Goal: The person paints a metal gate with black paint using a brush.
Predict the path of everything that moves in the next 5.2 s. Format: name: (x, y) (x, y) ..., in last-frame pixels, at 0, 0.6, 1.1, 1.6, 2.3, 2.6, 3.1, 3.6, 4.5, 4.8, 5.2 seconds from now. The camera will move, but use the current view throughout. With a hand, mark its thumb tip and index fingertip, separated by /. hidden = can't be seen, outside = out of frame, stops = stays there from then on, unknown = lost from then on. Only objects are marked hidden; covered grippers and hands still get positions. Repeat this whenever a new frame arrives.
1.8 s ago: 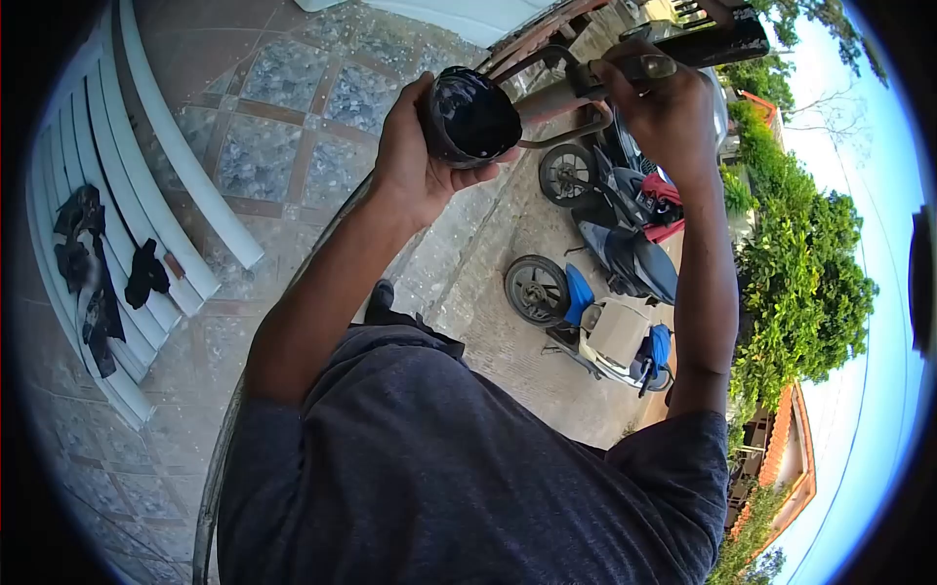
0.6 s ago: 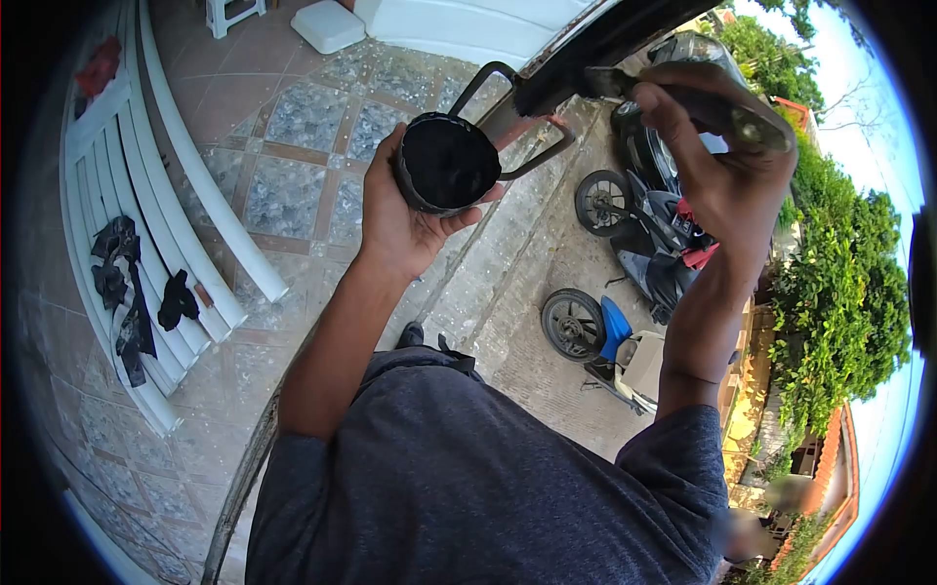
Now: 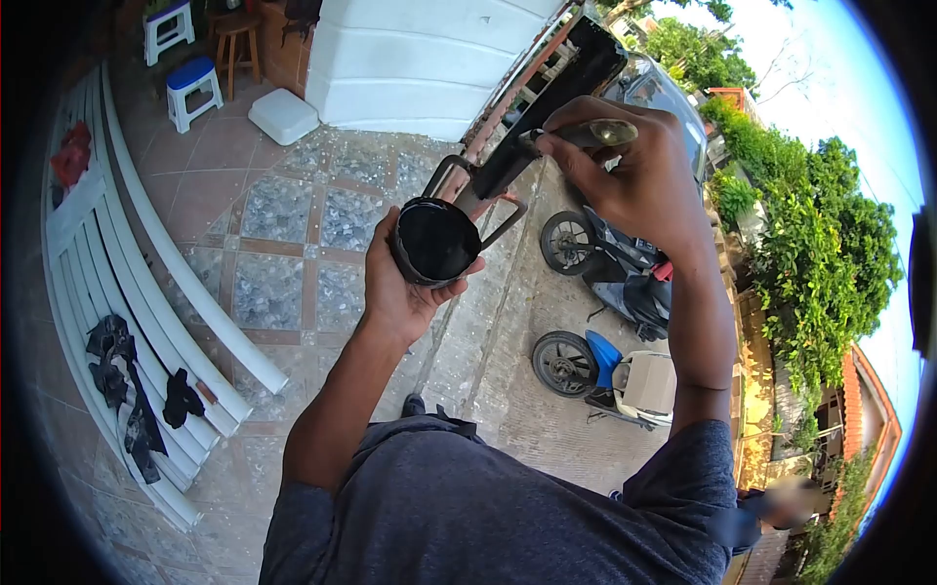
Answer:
round black paint cup: (435, 241) (434, 237) (426, 251) (445, 273) (490, 277) (488, 273) (501, 257) (509, 257) (513, 222) (504, 227) (506, 233)
paintbrush with dark, yellow-tipped handle: (577, 136) outside (699, 132) (626, 159) (625, 166) (727, 129) (704, 145) (629, 215) (660, 124) (621, 146) (672, 111)
left hand: (390, 211)/(457, 220) (388, 202)/(458, 215) (383, 216)/(452, 231) (400, 251)/(463, 243) (451, 265)/(506, 249) (450, 257)/(508, 245) (457, 240)/(518, 232) (475, 236)/(519, 216) (471, 198)/(531, 202) (462, 208)/(521, 202) (467, 213)/(522, 206)
right hand: (556, 139)/(558, 130) outside (686, 132)/(676, 111) (611, 163)/(608, 151) (613, 185)/(608, 170) (761, 116)/(753, 98) (690, 148)/(684, 124) (613, 224)/(608, 218) (645, 132)/(641, 118) (613, 154)/(606, 142) (666, 123)/(657, 114)

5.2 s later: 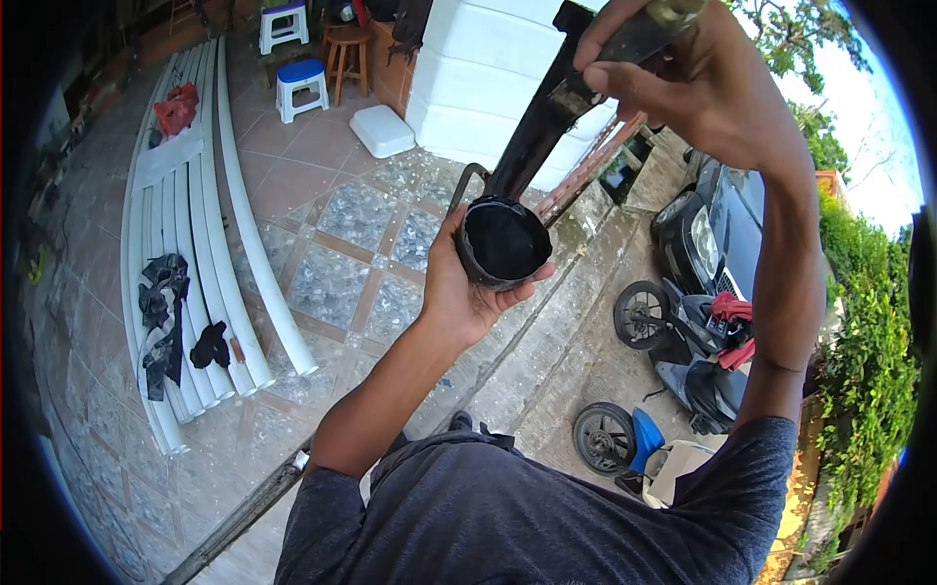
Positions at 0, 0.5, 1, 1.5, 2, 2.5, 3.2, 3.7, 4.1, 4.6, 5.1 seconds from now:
round black paint cup: (502, 243) (486, 266) (454, 295) (460, 308) (481, 301) (489, 306) (493, 307) (488, 313) (466, 318) (446, 322) (445, 326)
paintbrush with dark, yellow-tipped handle: (622, 51) (623, 82) (646, 164) (593, 208) (594, 186) (599, 185) (632, 175) (607, 180) (603, 176) (521, 204) (542, 158)
left hand: (460, 213)/(526, 218) (442, 231)/(510, 240) (413, 264)/(479, 269) (421, 279)/(486, 282) (440, 281)/(500, 273) (457, 297)/(499, 271) (465, 301)/(495, 274) (451, 305)/(502, 281) (422, 305)/(477, 286) (402, 308)/(461, 300) (400, 306)/(460, 302)
right hand: (615, 66)/(605, 59) (608, 103)/(596, 84) (641, 175)/(632, 153) (599, 217)/(588, 203) (601, 190)/(588, 179) (603, 188)/(596, 180) (630, 189)/(620, 179) (604, 188)/(593, 181) (597, 185)/(585, 172) (513, 213)/(513, 202) (531, 154)/(533, 140)

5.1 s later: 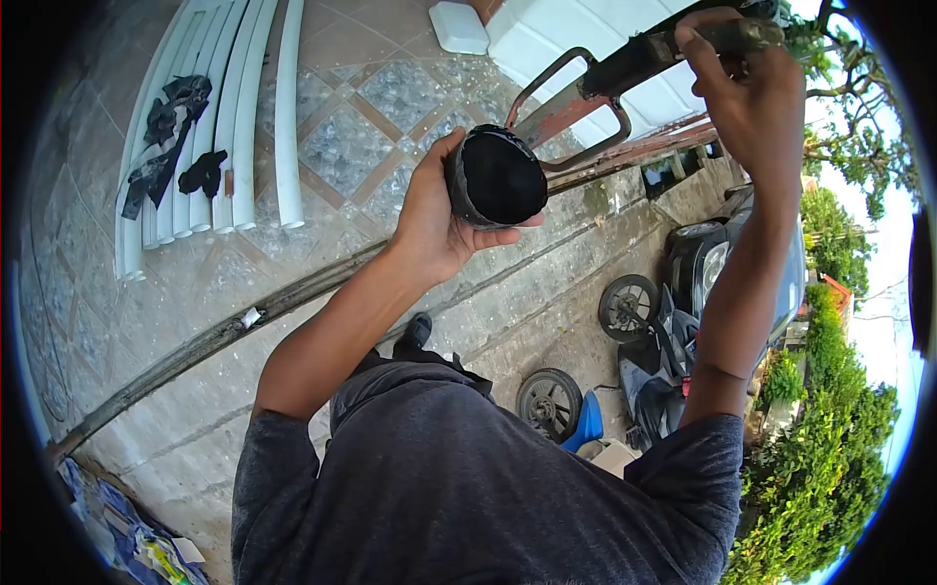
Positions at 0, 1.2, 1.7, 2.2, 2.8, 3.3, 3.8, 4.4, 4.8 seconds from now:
round black paint cup: (495, 177) (583, 201) (599, 239) (606, 255) (634, 237) (642, 222) (631, 215) (644, 192) (647, 183)
paintbrush with dark, yellow-tipped handle: (688, 47) (756, 130) (746, 195) (757, 249) (761, 217) (732, 193) (742, 207) (728, 183) (723, 163)
left hand: (456, 132)/(522, 159) (557, 180)/(595, 170) (579, 218)/(613, 207) (587, 232)/(621, 226) (619, 226)/(643, 210) (627, 208)/(651, 199) (613, 199)/(641, 191) (631, 177)/(653, 168) (633, 166)/(659, 158)
right hand: (683, 36)/(684, 30) (759, 132)/(753, 121) (749, 200)/(749, 186) (764, 245)/(755, 238) (762, 219)/(756, 214) (732, 202)/(721, 204) (742, 209)/(737, 200) (729, 187)/(729, 177) (728, 164)/(724, 153)

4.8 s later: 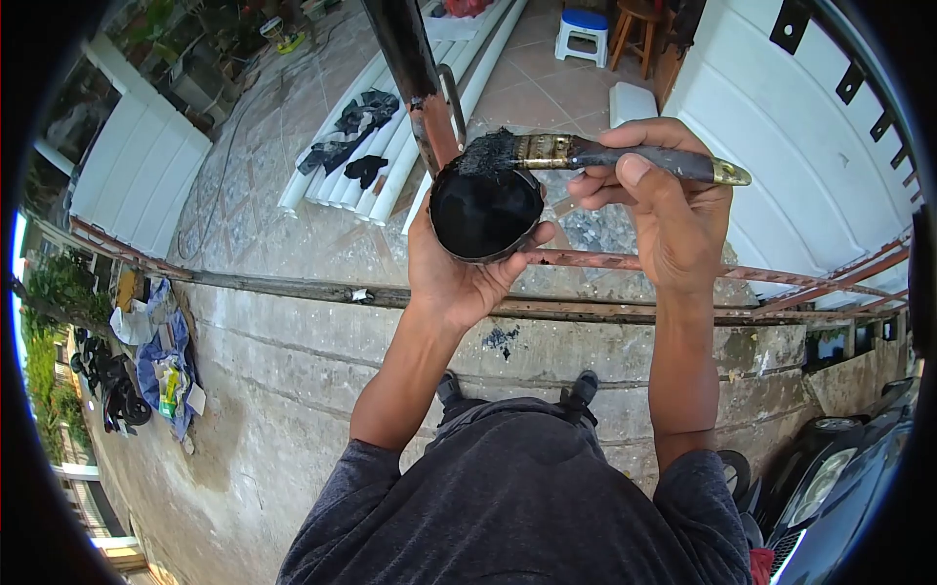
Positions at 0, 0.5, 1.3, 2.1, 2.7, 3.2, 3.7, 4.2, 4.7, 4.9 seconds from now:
round black paint cup: (485, 211) (440, 235) (406, 247) (412, 254) (423, 252) (428, 259) (435, 269) (454, 299) (459, 296) (447, 290)
paintbrush with dark, yellow-tipped handle: (603, 155) (499, 43) (529, 48) outside (346, 46) (334, 24) (628, 40) (728, 217) (741, 238) (715, 204)
left hand: (439, 179)/(522, 176) (399, 209)/(471, 196) (364, 227)/(436, 209) (371, 234)/(439, 219) (382, 227)/(447, 219) (386, 236)/(450, 224) (394, 238)/(463, 231) (422, 264)/(493, 251) (451, 270)/(490, 249) (425, 260)/(483, 246)
right hand: (623, 157)/(609, 133) (479, 48)/(489, 49) (523, 50)/(514, 30) outside (360, 52)/(380, 50) (345, 21)/(366, 11) (622, 51)/(608, 31) (741, 222)/(733, 210) (751, 238)/(748, 227) (732, 205)/(722, 194)

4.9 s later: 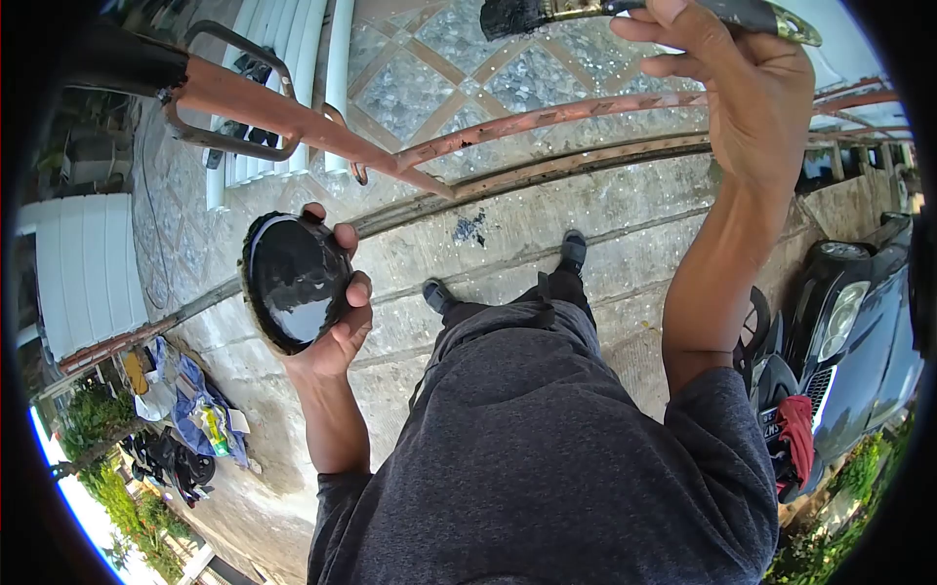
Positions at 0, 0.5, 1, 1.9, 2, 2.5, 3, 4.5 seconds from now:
round black paint cup: (297, 282) (288, 259) (276, 254) (274, 248) (272, 246) (225, 263) (219, 295) (161, 261)
paintbrush with dark, yellow-tipped handle: (651, 9) outside hidden hidden hidden hidden hidden (109, 307)
left hand: (258, 262)/(317, 202) (227, 254)/(305, 185) (226, 251)/(287, 189) (230, 237)/(271, 201) (229, 236)/(270, 204) (187, 240)/(220, 218) (180, 261)/(219, 261) (134, 228)/(164, 235)
right hand: (684, 6)/outside outside unknown

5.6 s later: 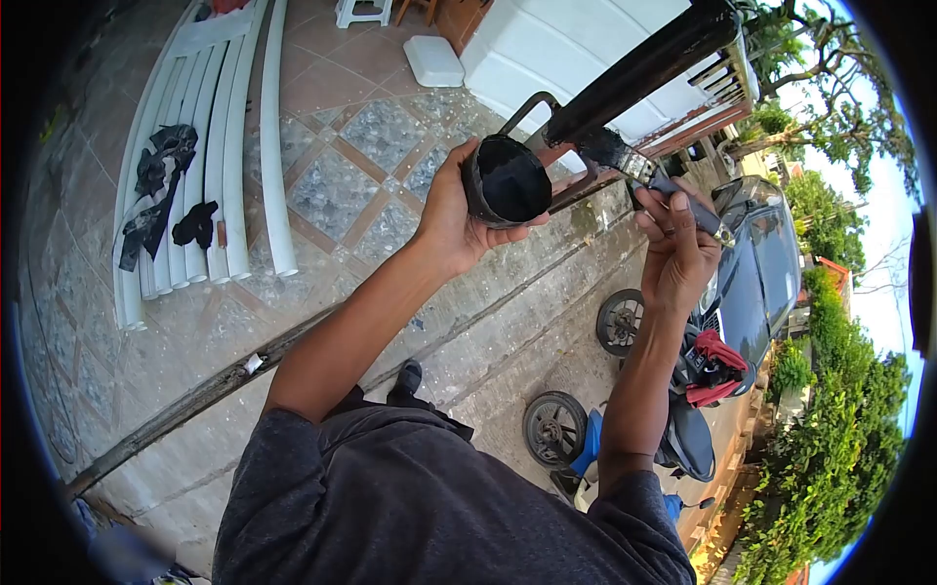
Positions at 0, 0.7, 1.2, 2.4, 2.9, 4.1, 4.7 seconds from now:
round black paint cup: (507, 181) (424, 196) (420, 201) (429, 205) (410, 206) (431, 220) (421, 220)
paintbrush with dark, yellow-tipped handle: (656, 181) (574, 167) (527, 79) (528, 93) (559, 190) (578, 193) (595, 120)
left hand: (471, 142)/(532, 169) (389, 156)/(449, 178) (386, 157)/(446, 180) (388, 163)/(454, 181) (371, 168)/(440, 187) (398, 175)/(465, 197) (379, 178)/(449, 197)
right hand: (680, 199)/(674, 182) (561, 162)/(561, 146) (526, 80)/(544, 77) (542, 73)/(557, 82) (559, 191)/(547, 170) (580, 207)/(572, 180) (566, 124)/(570, 113)

